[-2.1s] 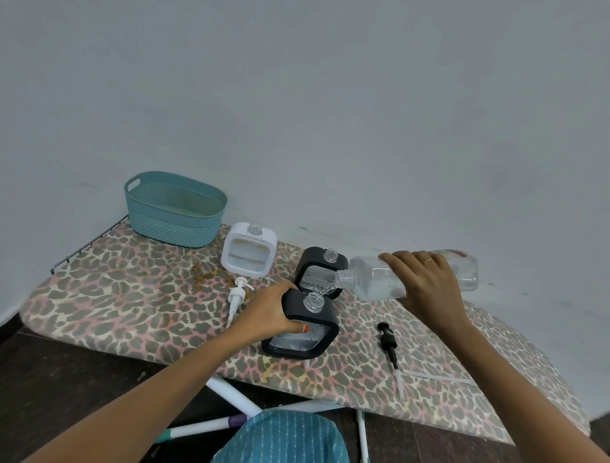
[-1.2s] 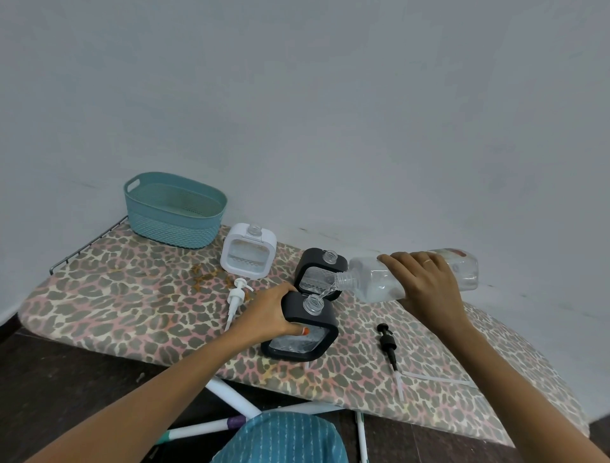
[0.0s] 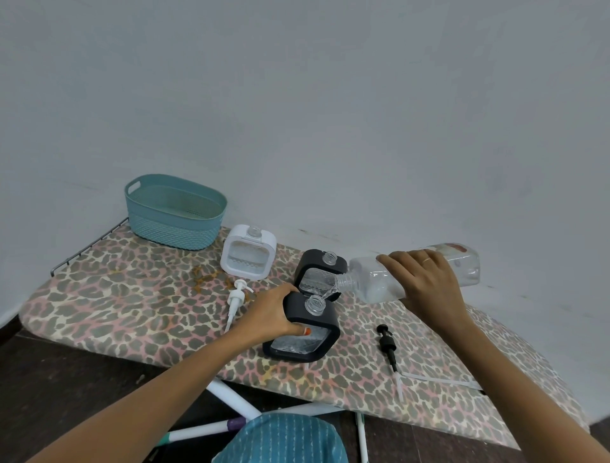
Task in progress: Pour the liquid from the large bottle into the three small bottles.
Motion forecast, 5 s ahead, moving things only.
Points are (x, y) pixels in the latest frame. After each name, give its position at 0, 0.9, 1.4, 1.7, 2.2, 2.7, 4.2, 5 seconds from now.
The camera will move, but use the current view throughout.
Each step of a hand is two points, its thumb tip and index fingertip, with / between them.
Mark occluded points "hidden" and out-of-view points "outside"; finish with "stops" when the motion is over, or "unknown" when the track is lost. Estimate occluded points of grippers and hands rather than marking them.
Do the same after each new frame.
large clear plastic bottle: (409, 274) (408, 273) (408, 270) (408, 266) (406, 262) (405, 260) (403, 248) (400, 278)
right hand: (407, 278)/(386, 259) (402, 275)/(384, 260) (403, 270)/(383, 259) (401, 266)/(381, 257) (403, 258)/(377, 251) (401, 256)/(373, 250) (397, 243)/(364, 245) (401, 284)/(378, 261)

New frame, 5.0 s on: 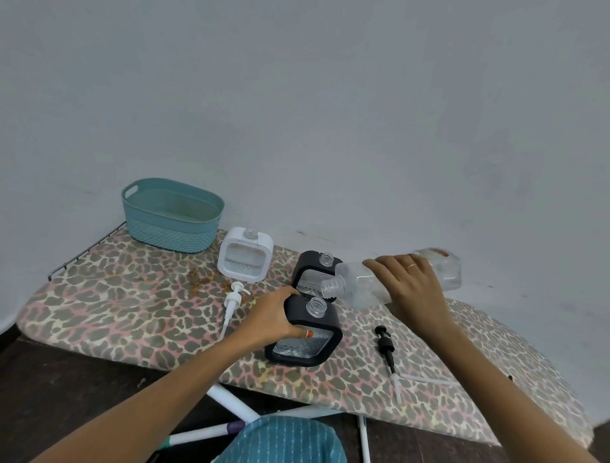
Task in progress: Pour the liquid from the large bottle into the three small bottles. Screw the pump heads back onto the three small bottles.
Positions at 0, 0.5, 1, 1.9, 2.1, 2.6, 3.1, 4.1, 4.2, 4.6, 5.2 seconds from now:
large clear plastic bottle: (396, 279) (406, 293) (465, 314) (455, 315) (457, 315) (444, 321) stops
black square dispenser bottle: (304, 331) (339, 321) (389, 296) stops
white pump head: (232, 304) (232, 304) (232, 304) (232, 304) (232, 304) (232, 304) (232, 304) (272, 193) (275, 182) (265, 194) (253, 225)
left hand: (311, 332)/(304, 300) (346, 321)/(337, 286) (397, 295)/(385, 272) (390, 304)/(384, 278) (389, 301)/(379, 267) (354, 300)/(346, 271) (241, 284)/(236, 261) (245, 236)/(239, 216) (249, 236)/(244, 217) (249, 239)/(246, 225) (247, 242)/(246, 226)
right hand: (397, 284)/(373, 262) (391, 298)/(421, 267) (455, 306)/(490, 294) (450, 311)/(474, 298) (454, 314)/(490, 304) (399, 323)/(419, 312) (243, 302)/(259, 288) (266, 187)/(277, 184) (271, 176)/(283, 172) (259, 192)/(270, 186) (244, 231)/(255, 222)

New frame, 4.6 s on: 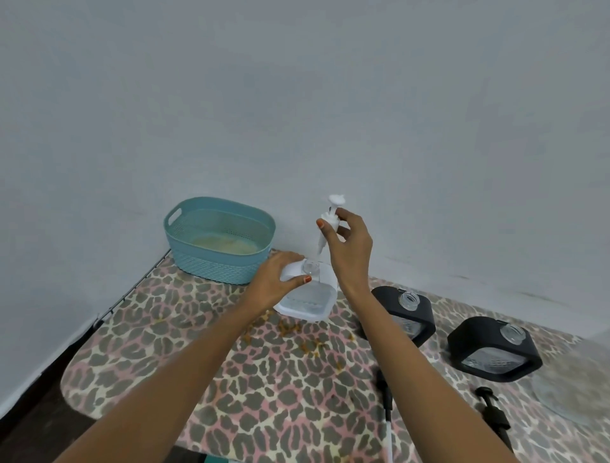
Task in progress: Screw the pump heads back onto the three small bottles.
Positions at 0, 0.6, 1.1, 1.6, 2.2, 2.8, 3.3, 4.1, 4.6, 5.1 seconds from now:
white pump head: (330, 222) (313, 258) stops
right hand: (322, 219)/(334, 208) (302, 265)/(314, 250) (310, 269)/(310, 252) (308, 271)/(309, 254) (303, 270)/(314, 255) (300, 268)/(316, 254) (306, 269)/(311, 256) (300, 270)/(314, 256) (303, 268)/(311, 256) (302, 265)/(313, 255)

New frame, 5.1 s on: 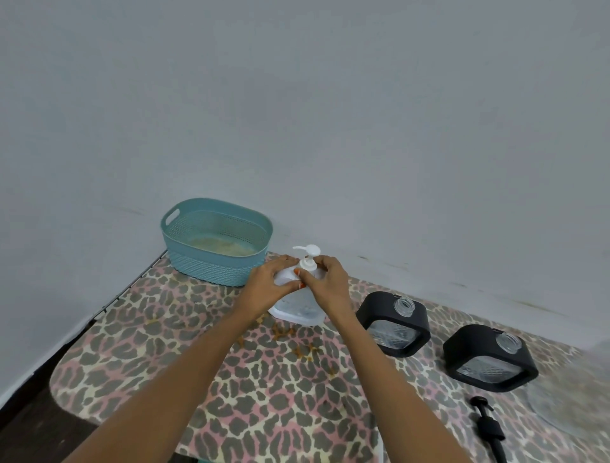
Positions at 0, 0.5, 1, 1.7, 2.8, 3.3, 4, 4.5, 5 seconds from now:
black pump head: (377, 400) (377, 400) (389, 396) (451, 334) (414, 300) stops
left hand: (302, 281)/(298, 257) (313, 283)/(314, 273) (398, 318)/(386, 283) (395, 322)/(387, 289) stops
right hand: (298, 268)/(310, 259) (360, 299)/(362, 291) (374, 364)/(393, 387) (432, 310)/(432, 308) (399, 300)/(405, 292) (400, 308)/(402, 293) (389, 303)/(410, 298) (395, 304)/(408, 297) (397, 306)/(407, 297)

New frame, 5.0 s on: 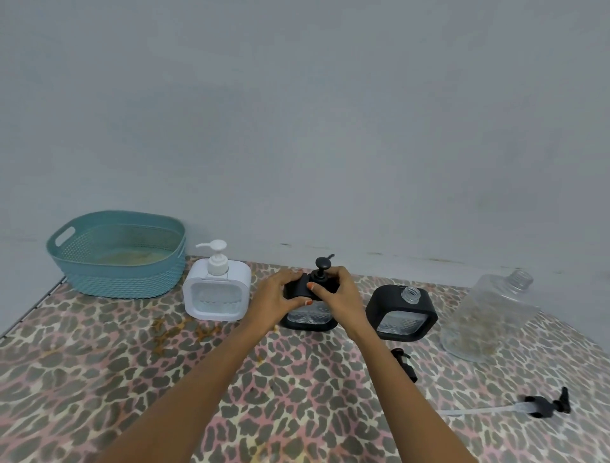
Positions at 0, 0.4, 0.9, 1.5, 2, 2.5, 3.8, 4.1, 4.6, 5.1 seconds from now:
black pump head: (407, 369) (407, 369) (407, 369) (407, 369) (407, 369) (407, 369) (454, 255) (450, 244) (420, 275) (414, 288)
left hand: (308, 299)/(300, 271) (308, 299)/(300, 270) (308, 299)/(300, 271) (308, 300)/(301, 271) (305, 295)/(303, 271) (358, 310)/(358, 296) (402, 309)/(393, 290) stops
right hand: (310, 282)/(320, 273) (313, 282)/(315, 271) (309, 281)/(315, 271) (302, 276)/(319, 278) (317, 283)/(325, 270) (387, 320)/(385, 315) (442, 249)/(451, 245) (442, 242)/(452, 235) (413, 277)/(422, 268) (402, 292)/(411, 282)

